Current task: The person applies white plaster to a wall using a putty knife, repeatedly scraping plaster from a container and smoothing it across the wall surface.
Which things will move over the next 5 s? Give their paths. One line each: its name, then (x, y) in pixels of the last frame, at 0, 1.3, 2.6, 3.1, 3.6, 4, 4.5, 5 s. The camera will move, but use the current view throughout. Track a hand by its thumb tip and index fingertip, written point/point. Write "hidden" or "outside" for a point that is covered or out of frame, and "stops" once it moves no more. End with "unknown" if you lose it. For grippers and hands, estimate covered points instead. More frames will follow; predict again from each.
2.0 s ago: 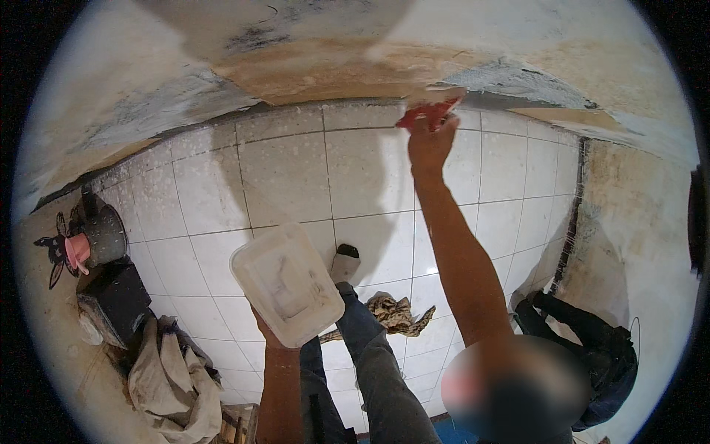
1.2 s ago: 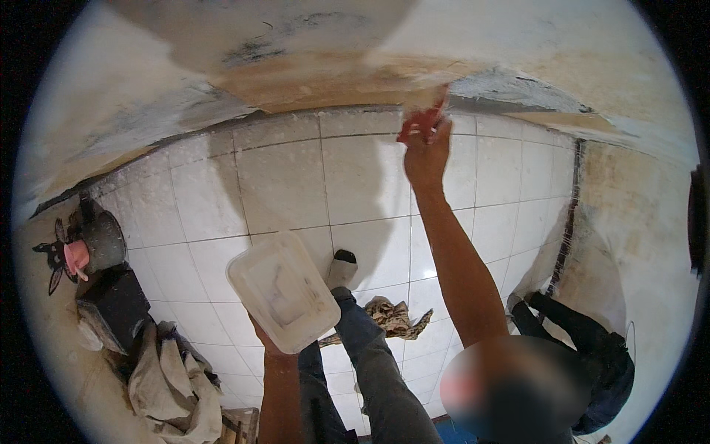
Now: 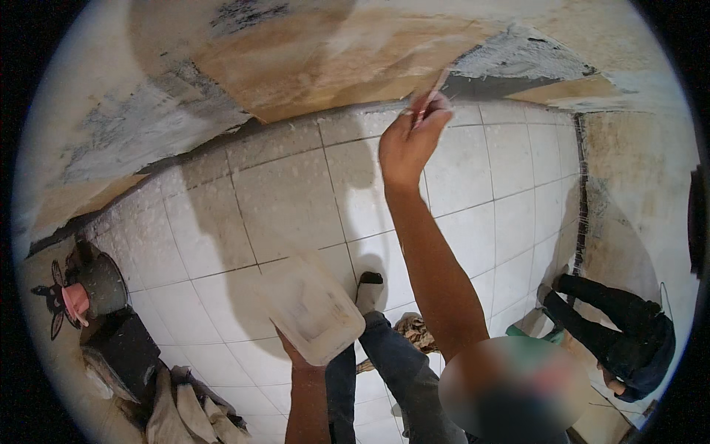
translucent plastic plaster container: (307, 307) (279, 254) (290, 254) (313, 237) (314, 241) (324, 242) (305, 246) (339, 254)
red putty knife: (427, 100) (366, 65) (365, 217) (336, 230) (376, 231) (355, 231) (481, 147) (477, 86)
left hand: (271, 319)/(292, 289) (251, 271)/(265, 241) (205, 242)/(291, 213) (243, 224)/(316, 208) (245, 226)/(314, 215) (257, 225)/(327, 219) (236, 244)/(286, 205) (282, 264)/(311, 227)
right hand: (404, 107)/(419, 92) (371, 88)/(397, 70) (404, 193)/(399, 190) (378, 199)/(368, 190) (417, 201)/(406, 195) (388, 219)/(383, 202) (494, 154)/(486, 143) (464, 92)/(469, 91)

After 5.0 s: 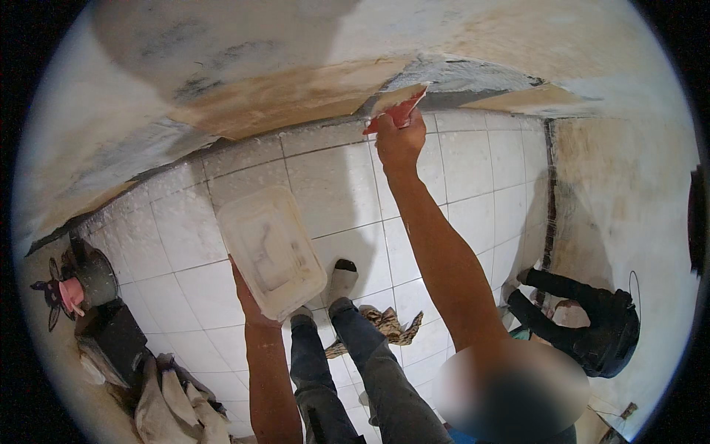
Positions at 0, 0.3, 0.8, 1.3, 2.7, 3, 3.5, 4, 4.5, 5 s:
translucent plastic plaster container: (272, 252) (276, 247) (284, 250) (282, 254) hidden (224, 275) (223, 278) (232, 280) (226, 290) (228, 294)
red putty knife: (396, 109) (377, 87) (436, 94) (366, 106) (377, 96) (260, 121) (224, 131) (328, 94) (263, 105) (363, 119)
left hand: (230, 259)/(253, 232) (236, 257)/(258, 228) (245, 261)/(265, 234) (243, 264)/(263, 235) unknown
right hand: (383, 115)/(388, 113) (369, 105)/(377, 102) (426, 103)/(436, 97) (349, 119)/(362, 111) (360, 104)/(370, 103) (258, 139)/(268, 127) (224, 152)/(229, 135) (310, 102)/(321, 98) (239, 135)/(245, 127) (352, 117)/(364, 118)

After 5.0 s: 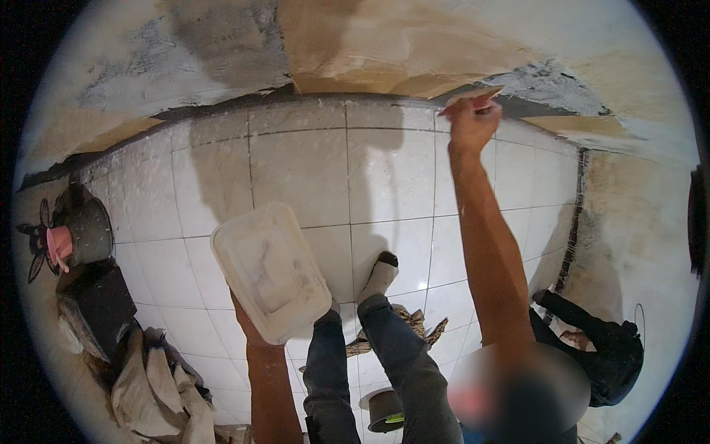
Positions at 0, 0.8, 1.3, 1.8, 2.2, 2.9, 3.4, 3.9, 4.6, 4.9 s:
translucent plastic plaster container: (271, 272) (277, 263) (277, 257) (280, 257) (273, 260) (246, 278) (270, 268) (292, 258) (254, 284) (250, 286)
red putty knife: (472, 101) (470, 108) (316, 87) (340, 58) (477, 104) (291, 87) (436, 68) (491, 110) (370, 92) (411, 82)
left hand: (230, 282)/(248, 255) (238, 277)/(255, 251) (233, 276)/(246, 250) (236, 277)/(251, 250) (240, 272)/(256, 242) (212, 299)/(225, 271) unknown
right hand: (460, 96)/(472, 100) (454, 106)/(458, 105) (309, 116)/(318, 103) (314, 78)/(330, 71) (471, 102)/(477, 103) (291, 108)/(300, 95) (420, 77)/(431, 74) (473, 110)/(473, 112) (355, 104)/(361, 102) (388, 91)/(391, 89)

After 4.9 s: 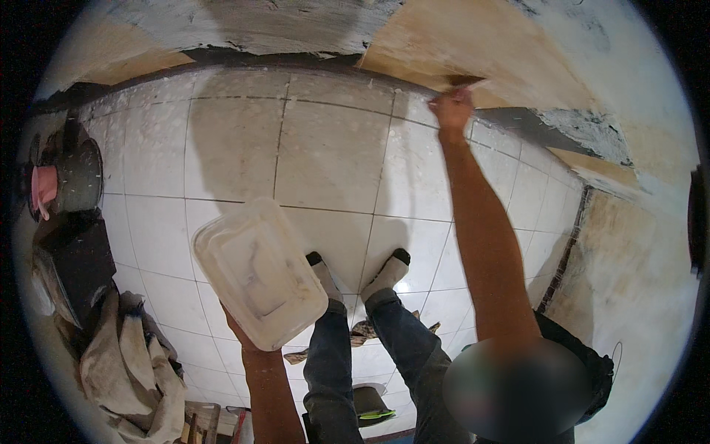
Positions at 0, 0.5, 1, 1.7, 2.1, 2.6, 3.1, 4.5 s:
translucent plastic plaster container: (261, 273) (260, 284) (414, 256) (463, 244) (472, 245) (476, 296) hidden hidden
red putty knife: (458, 89) (349, 123) (560, 152) (584, 146) (577, 155) (507, 246) (673, 319) hidden
left hand: (218, 297)/(231, 271) (214, 306)/(230, 274) (381, 267)/(388, 225) (453, 247)/(442, 217) (464, 249)/(454, 218) (445, 324)/(447, 253) unknown
right hand: (434, 92)/(436, 90) (346, 131)/(353, 120) (552, 150)/(555, 150) (579, 146)/(580, 145) (566, 146)/(568, 151) (505, 259)/(505, 254) (664, 346)/(667, 324) unknown

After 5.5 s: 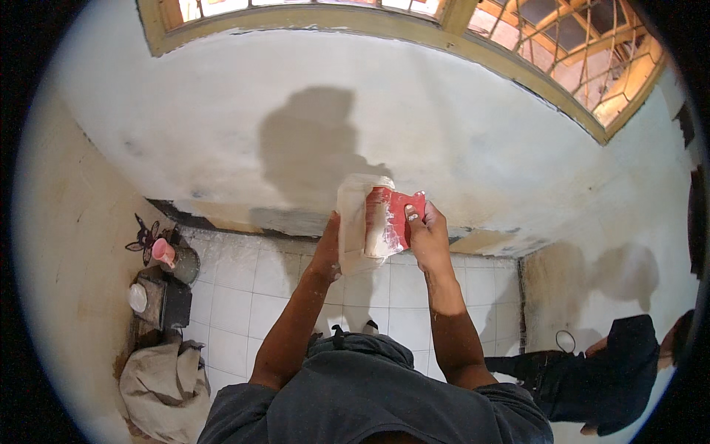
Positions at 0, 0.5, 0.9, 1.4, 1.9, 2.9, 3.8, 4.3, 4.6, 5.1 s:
translucent plastic plaster container: (361, 224) (387, 234) (388, 231) (395, 233) (395, 215) (362, 229) (349, 299) (358, 304) (359, 303) (363, 300)
red putty knife: (392, 221) (416, 230) (413, 227) (407, 228) (424, 223) (400, 249) (451, 244) (442, 249) (447, 238) (445, 243)
left hand: (332, 208)/(363, 204) (365, 214)/(390, 219) (365, 212)/(389, 222) (372, 211)/(397, 216) (368, 197)/(396, 202) (345, 226)/(367, 220) (335, 291)/(343, 290) (344, 296)/(350, 295) (345, 295)/(352, 294) (350, 292)/(358, 291)
right hand: (410, 205)/(402, 208) (436, 219)/(430, 223) (432, 219)/(427, 223) (425, 219)/(421, 222) (441, 224)/(439, 222) (419, 248)/(414, 244) (442, 242)/(449, 242) (444, 252)/(443, 251) (450, 238)/(450, 237) (444, 245)/(444, 245)

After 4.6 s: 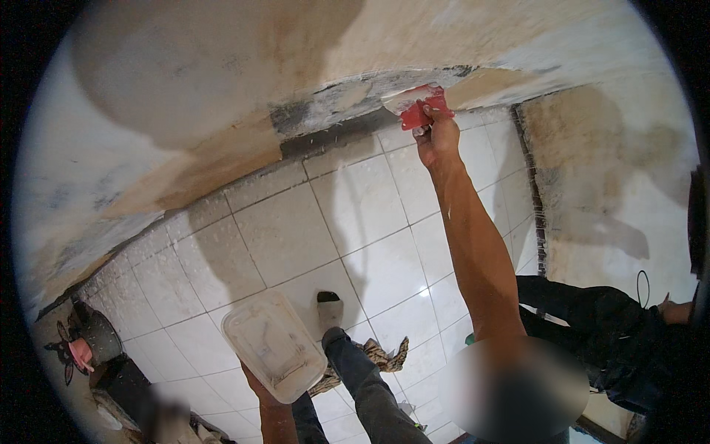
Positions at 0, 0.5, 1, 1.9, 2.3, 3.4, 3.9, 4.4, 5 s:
translucent plastic plaster container: (274, 345) (277, 341) (286, 339) (287, 348) (263, 359) (261, 360) (273, 344) (270, 342) (256, 362)
red putty knife: (418, 105) (420, 120) (395, 138) (301, 126) (348, 126) (355, 130) (397, 104) (446, 104) (271, 183)
left hand: (237, 355)/(253, 329) (240, 349)/(259, 321) (247, 345)/(263, 320) (251, 356)/(267, 330) (231, 367)/(245, 342) (229, 364)/(244, 339) (243, 356)/(255, 330) (241, 353)/(251, 329) (225, 376)/(233, 350)
right hand: (427, 103)/(425, 99) (418, 128)/(417, 126) (390, 149)/(389, 142) (297, 155)/(305, 131) (319, 138)/(338, 122) (348, 152)/(353, 134) (370, 128)/(378, 110) (437, 110)/(454, 98) (258, 199)/(264, 182)

